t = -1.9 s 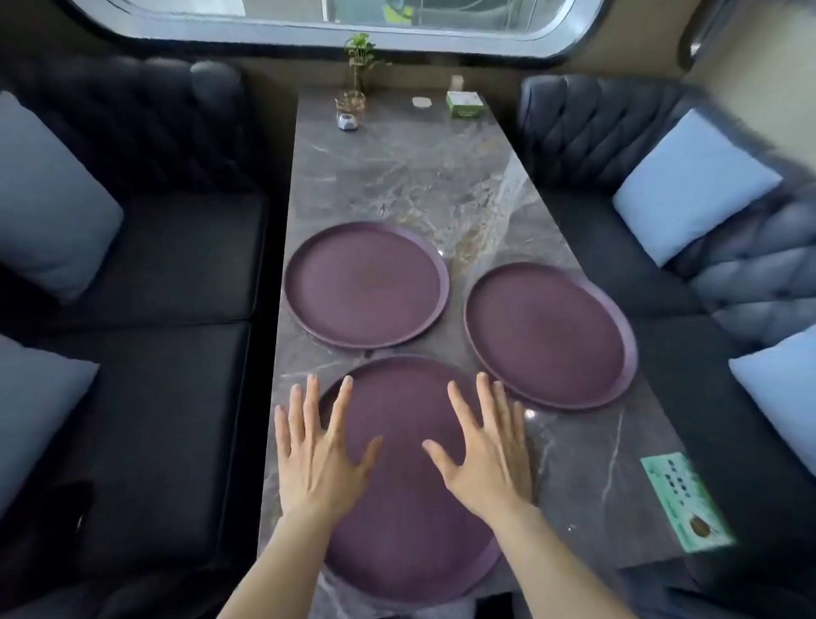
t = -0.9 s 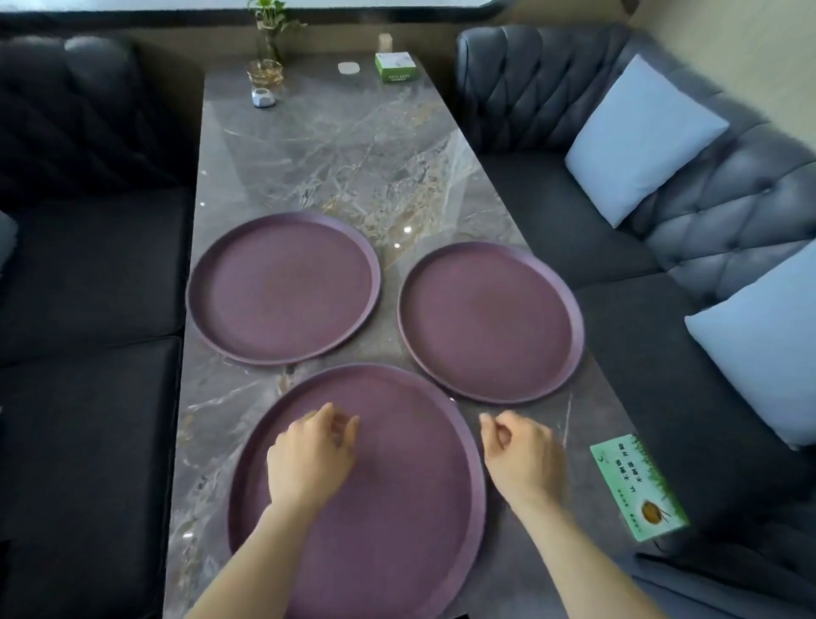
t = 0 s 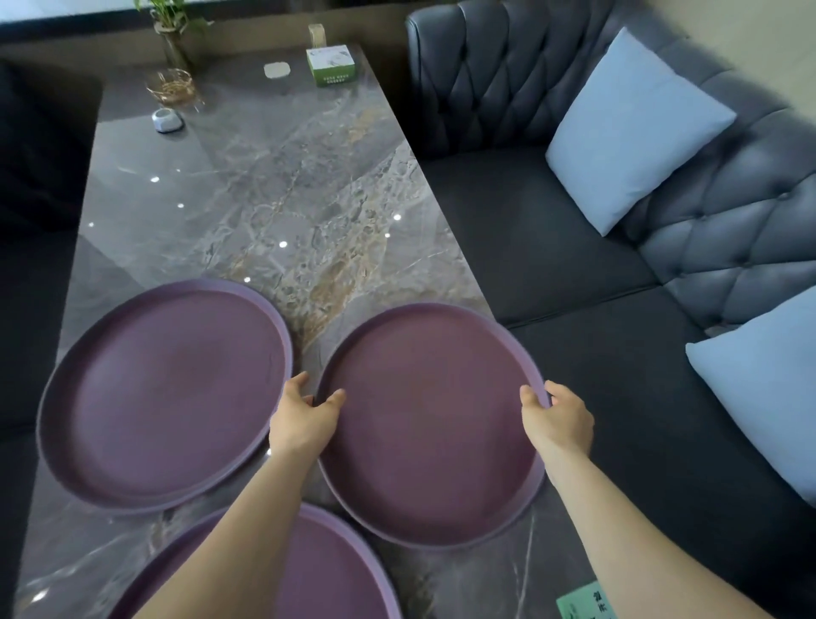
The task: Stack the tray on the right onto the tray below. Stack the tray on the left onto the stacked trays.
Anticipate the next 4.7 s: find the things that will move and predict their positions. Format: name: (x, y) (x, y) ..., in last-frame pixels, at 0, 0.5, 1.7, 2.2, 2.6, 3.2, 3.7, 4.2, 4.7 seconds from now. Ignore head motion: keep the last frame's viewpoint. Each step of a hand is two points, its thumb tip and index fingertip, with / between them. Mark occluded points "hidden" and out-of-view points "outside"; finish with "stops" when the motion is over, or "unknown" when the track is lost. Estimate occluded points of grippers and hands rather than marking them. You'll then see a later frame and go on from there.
round purple tray: (431, 424) (394, 515) (316, 607) (325, 594) (333, 586) (346, 585) stops
round purple tray: (166, 393) (166, 393) (166, 393) (166, 393) (166, 393) (166, 393) (168, 395) (187, 495) outside
left hand: (341, 389)/(303, 373) (226, 477)/(227, 462) outside outside outside (50, 513)/(63, 514) (99, 472)/(65, 456) (45, 585)/(27, 522) outside
right hand: (528, 387)/(550, 383) (528, 515)/(528, 525) outside outside outside (332, 469)/(337, 473) (253, 372)/(299, 343) (324, 478)/(340, 478) outside

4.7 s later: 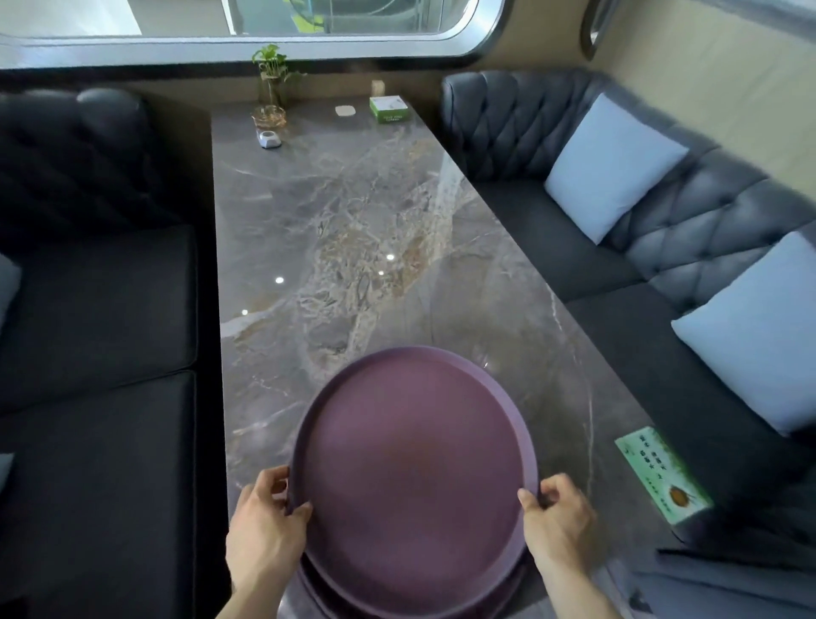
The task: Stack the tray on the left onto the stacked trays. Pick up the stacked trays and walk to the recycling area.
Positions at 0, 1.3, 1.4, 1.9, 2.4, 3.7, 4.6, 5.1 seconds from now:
round purple tray: (413, 517) hidden hidden hidden hidden hidden (360, 242) (532, 234)
round purple tray: (413, 481) (413, 504) (413, 503) (414, 502) (414, 499) (403, 481) (319, 192) (702, 178)
round purple tray: hidden hidden hidden hidden hidden hidden (326, 239) (688, 228)
left hand: (313, 507)/(299, 473) (306, 527)/(293, 460) (304, 528)/(291, 461) (303, 527)/(290, 464) (299, 460)/(305, 431) (309, 445)/(280, 459) (60, 121)/outside (494, 89)/(416, 13)
right hand: (520, 494)/(535, 501) (523, 521)/(537, 534) (523, 522)/(537, 535) (521, 523)/(534, 536) (531, 483)/(533, 474) (500, 456)/(523, 456) (550, 78)/(600, 71) outside

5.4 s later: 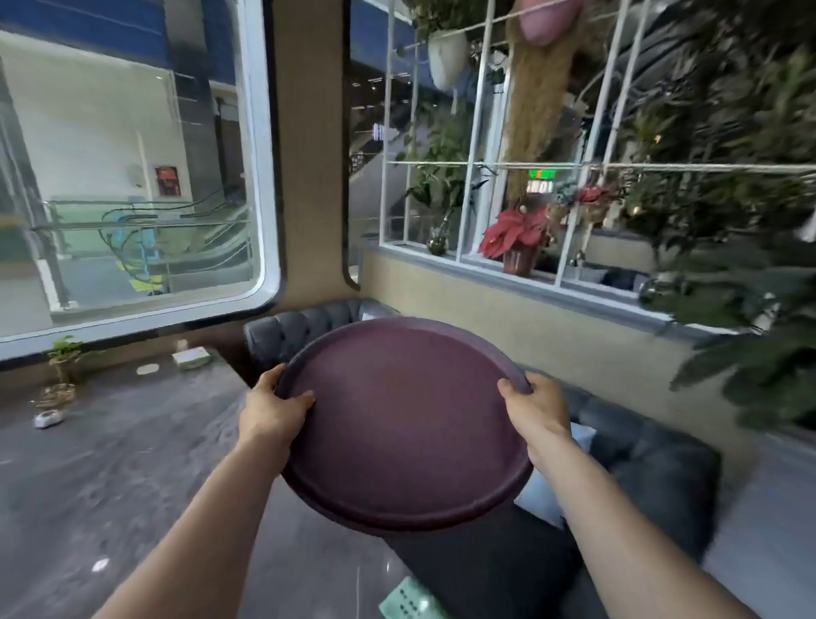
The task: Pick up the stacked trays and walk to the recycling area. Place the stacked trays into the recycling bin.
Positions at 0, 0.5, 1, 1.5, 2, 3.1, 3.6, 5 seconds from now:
round purple tray: (407, 433) (729, 513) outside hidden hidden hidden hidden hidden
round purple tray: (405, 419) (731, 495) outside hidden hidden hidden hidden hidden
round purple tray: (407, 438) (728, 518) outside hidden hidden hidden hidden hidden
left hand: (316, 393)/(288, 366) (617, 422)/(596, 393) outside unknown
right hand: (503, 377)/(507, 381) outside unknown

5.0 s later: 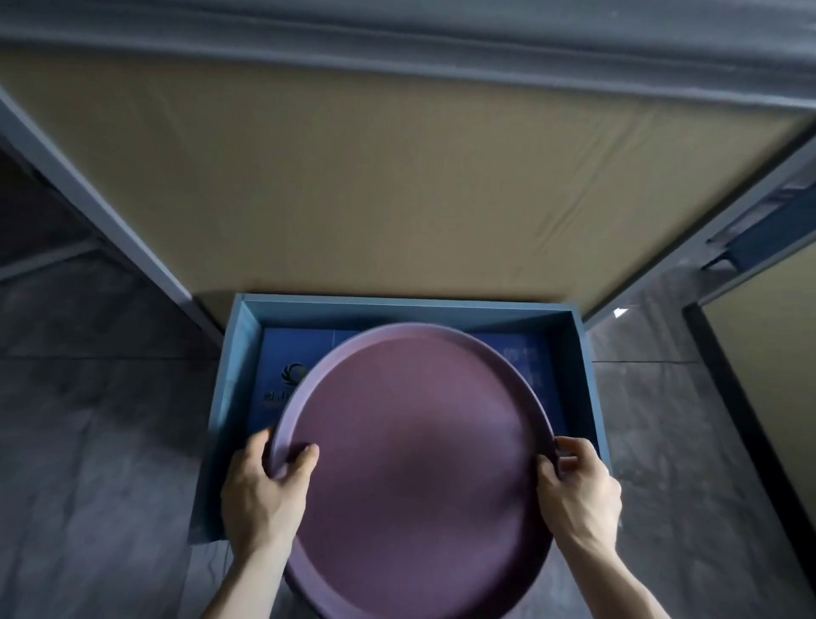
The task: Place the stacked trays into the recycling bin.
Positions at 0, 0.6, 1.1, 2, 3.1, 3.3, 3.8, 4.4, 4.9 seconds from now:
left hand: (314, 447)/(281, 435) (323, 439)/(298, 440) (326, 436)/(303, 443) (325, 432)/(290, 430) (302, 434)/(294, 421) (301, 435)/(289, 419) (300, 433)/(288, 416) (296, 446)/(290, 430) (298, 450)/(295, 436)
right hand: (544, 458)/(551, 444) (545, 441)/(544, 415) (546, 439)/(544, 419) (543, 441)/(542, 422) (536, 450)/(540, 442) (538, 452)/(538, 446) (546, 448)/(548, 430) (549, 466)/(543, 457) (547, 473)/(547, 467)

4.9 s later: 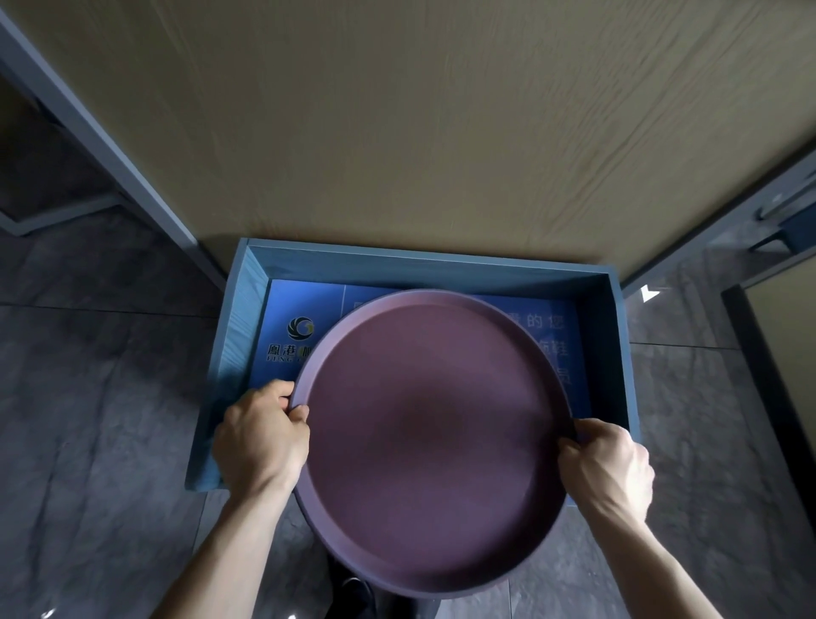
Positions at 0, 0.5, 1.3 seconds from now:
right hand: (568, 445)/(567, 440) (559, 436)/(565, 420) (557, 424)/(567, 408)

